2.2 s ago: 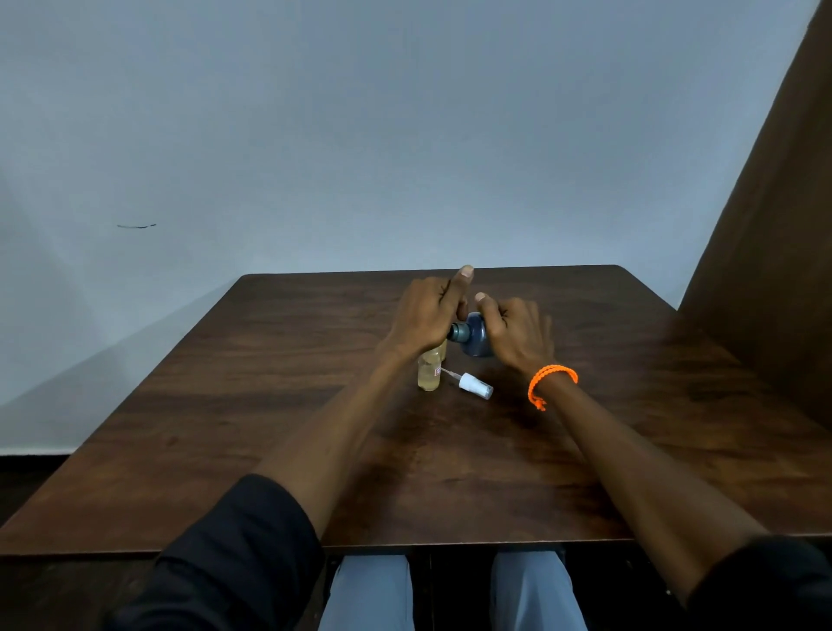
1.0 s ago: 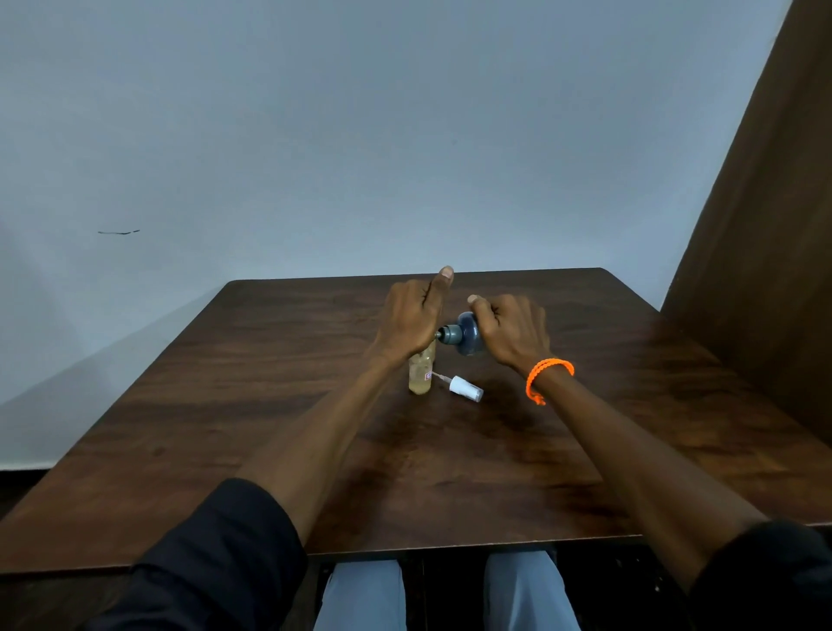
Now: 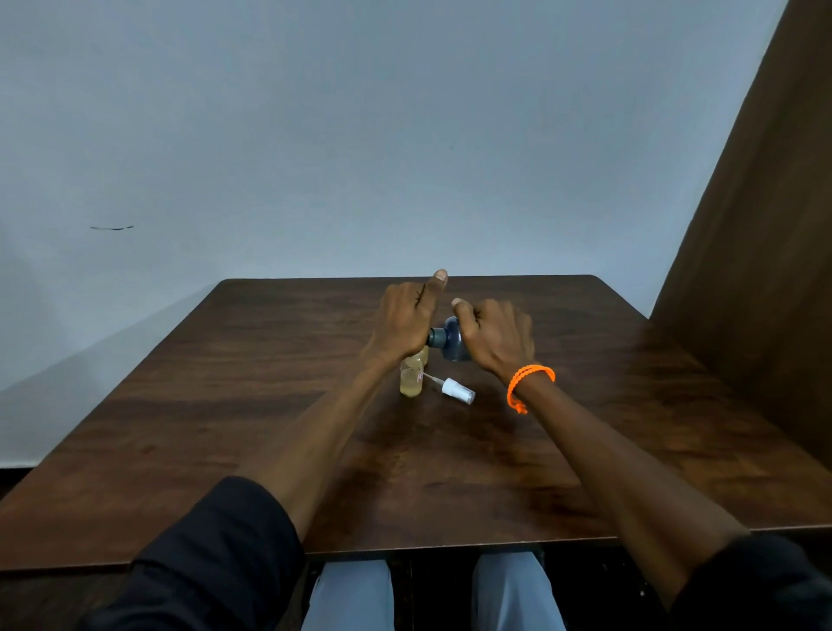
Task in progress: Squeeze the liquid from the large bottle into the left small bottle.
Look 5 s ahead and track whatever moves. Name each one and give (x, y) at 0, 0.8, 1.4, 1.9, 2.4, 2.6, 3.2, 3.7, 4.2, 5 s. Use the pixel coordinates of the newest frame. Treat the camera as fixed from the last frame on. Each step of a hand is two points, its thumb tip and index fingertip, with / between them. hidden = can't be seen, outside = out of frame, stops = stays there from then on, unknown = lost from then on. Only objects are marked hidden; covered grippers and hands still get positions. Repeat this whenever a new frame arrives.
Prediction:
large blue pump bottle: (458, 340) (451, 347) hidden hidden (482, 354) (489, 355) (485, 355) (490, 354) (499, 351) (502, 353)
small clear bottle: (412, 373) (409, 374) (413, 371) (413, 371) (439, 332) (446, 327) (438, 333) (449, 321) (465, 314) (459, 321)
left hand: (440, 267)/(417, 319) (399, 262)/(422, 319) (389, 307)/(432, 344) (387, 318)/(429, 360) (410, 270)/(454, 321) (427, 265)/(459, 311) (416, 272)/(439, 321) (421, 266)/(453, 311) (447, 260)/(464, 305) (428, 272)/(458, 318)
right hand: (460, 298)/(478, 336) (423, 314)/(450, 348) (414, 318)/(451, 348) (413, 321)/(450, 352) (446, 289)/(462, 341) (461, 288)/(476, 338) (460, 285)/(465, 332) (471, 277)/(472, 327) (493, 274)/(484, 322) (511, 271)/(487, 305)

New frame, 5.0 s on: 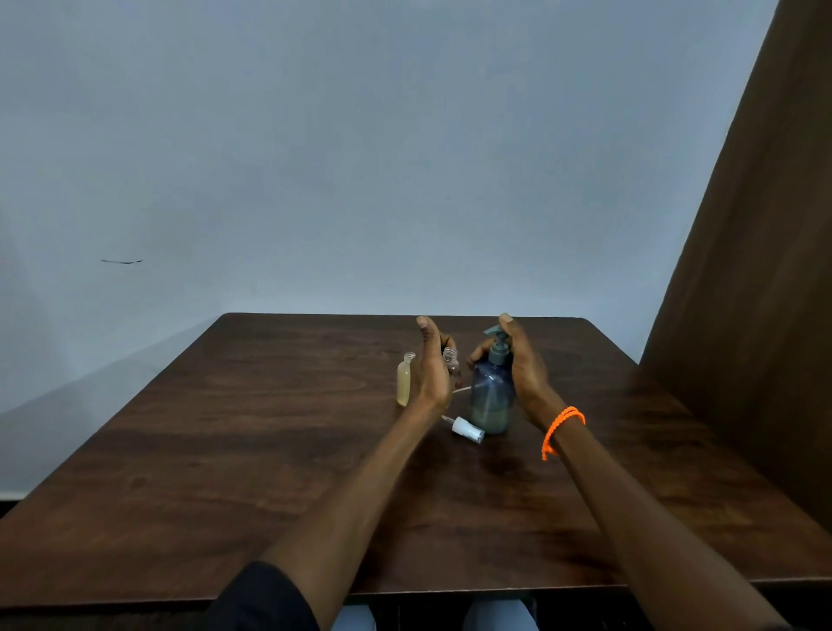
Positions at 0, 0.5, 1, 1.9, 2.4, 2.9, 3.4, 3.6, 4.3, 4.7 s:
small clear bottle: (450, 362) (450, 362) (449, 354) (440, 361) (442, 358) (441, 363) (452, 350) (457, 346) hidden hidden
left hand: (422, 314)/(449, 359) (425, 312)/(453, 357) (425, 302)/(448, 348) (416, 307)/(442, 354) (419, 306)/(445, 354) (420, 307)/(444, 359) (435, 291)/(459, 343) (431, 298)/(466, 340) (439, 293)/(471, 341) (431, 298)/(476, 334)
right hand: (500, 315)/(478, 347) (482, 316)/(468, 360) (471, 315)/(467, 363) (464, 320)/(460, 365) (468, 316)/(463, 362) (476, 287)/(466, 319) (459, 292)/(456, 323) (456, 306)/(458, 331) (460, 322)/(463, 339) (459, 305)/(466, 331)

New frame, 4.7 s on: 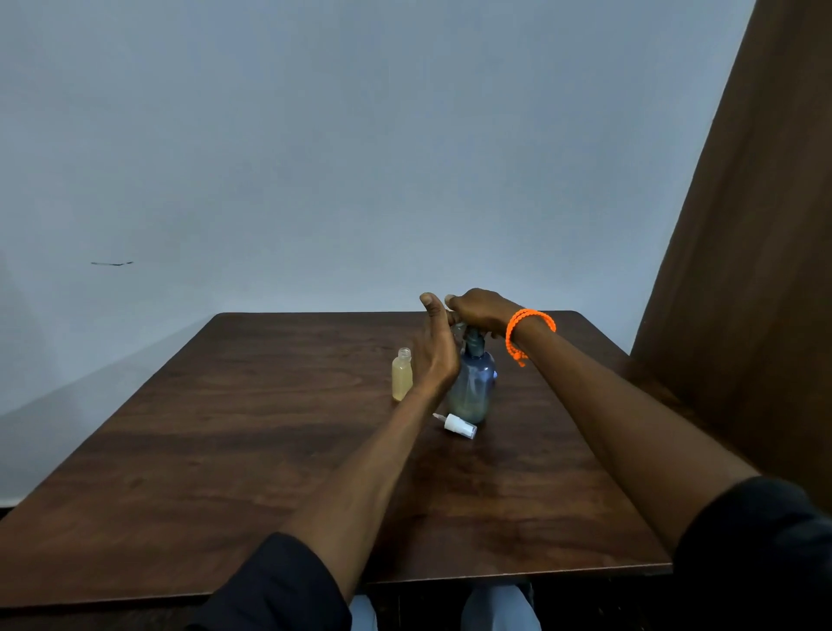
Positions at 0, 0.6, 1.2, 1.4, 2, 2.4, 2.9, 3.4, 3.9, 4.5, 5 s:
left hand: (423, 293)/(468, 327) (427, 293)/(462, 343) (430, 290)/(467, 334) (428, 289)/(467, 335) (433, 288)/(462, 341) (431, 288)/(464, 337) (424, 287)/(455, 321) (426, 282)/(448, 304) (423, 284)/(442, 300) (418, 279)/(430, 291) (414, 283)/(427, 297)

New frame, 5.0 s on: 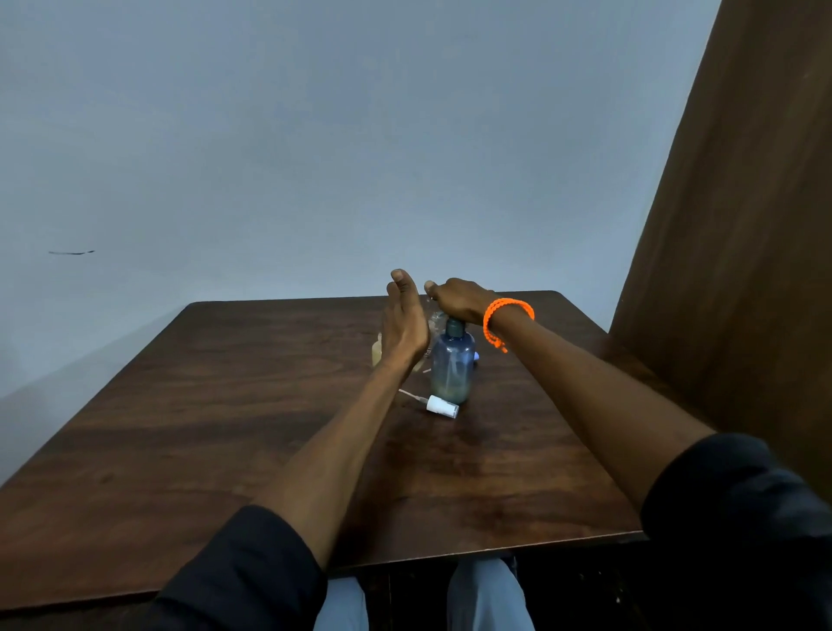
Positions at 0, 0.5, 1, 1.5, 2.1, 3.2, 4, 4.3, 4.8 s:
left hand: (392, 265)/(406, 280) (396, 255)/(408, 268) (383, 255)/(410, 277) (396, 253)/(413, 280) stops
right hand: (428, 281)/(438, 305) (430, 267)/(443, 298) (440, 261)/(443, 298) (445, 292)/(442, 313) (440, 293)/(461, 298) (445, 295)/(470, 298) stops

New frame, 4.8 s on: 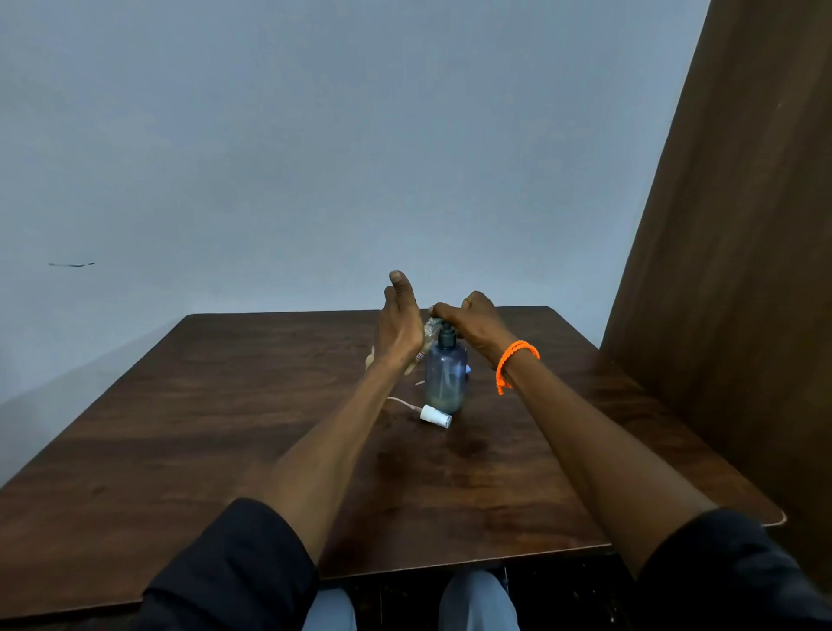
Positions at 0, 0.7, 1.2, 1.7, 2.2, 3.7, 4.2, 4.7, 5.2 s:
small clear bottle: (426, 338) (432, 337) (432, 336) (430, 337) (431, 338) (432, 337) (427, 344) (405, 366) (394, 398)
left hand: (392, 267)/(410, 292) (398, 263)/(418, 291) (400, 267)/(416, 290) (397, 264)/(420, 294) (399, 268)/(418, 294) (399, 268)/(420, 294) (385, 278)/(419, 305) (355, 306)/(397, 329) (343, 333)/(387, 358)
right hand: (434, 310)/(462, 313) (436, 305)/(467, 313) (432, 304)/(461, 308) (434, 307)/(459, 317) (435, 313)/(458, 323) (435, 309)/(461, 312) (434, 308)/(460, 312) (461, 325)/(480, 338) (440, 393)/(451, 393)

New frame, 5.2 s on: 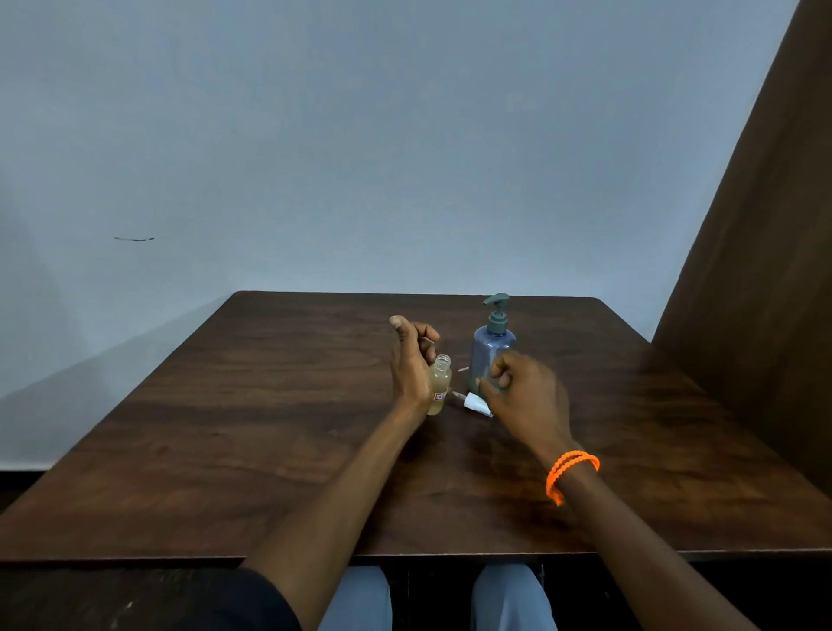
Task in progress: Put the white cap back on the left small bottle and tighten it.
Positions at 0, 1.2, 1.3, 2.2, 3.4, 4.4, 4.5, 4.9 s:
small clear bottle: (439, 384) (420, 397) (421, 396) (420, 403) (421, 404) (422, 402) (422, 402) (395, 388)
white spray cap with tube: (477, 405) (451, 329) (437, 339) (421, 357) (423, 362) (427, 359) (424, 358) (397, 351)
left hand: (391, 315)/(433, 343) (436, 386)/(430, 363) (437, 395)/(434, 374) (440, 398)/(429, 398) (446, 398)/(429, 396) (446, 403)/(424, 403) (448, 401)/(419, 403) (425, 383)/(393, 388)
right hand: (487, 382)/(498, 383) (458, 330)/(447, 315) (445, 337)/(431, 324) (410, 383)/(418, 365) (414, 389)/(413, 363) (415, 377)/(423, 370) (408, 373)/(419, 368) (510, 296)/(521, 306)

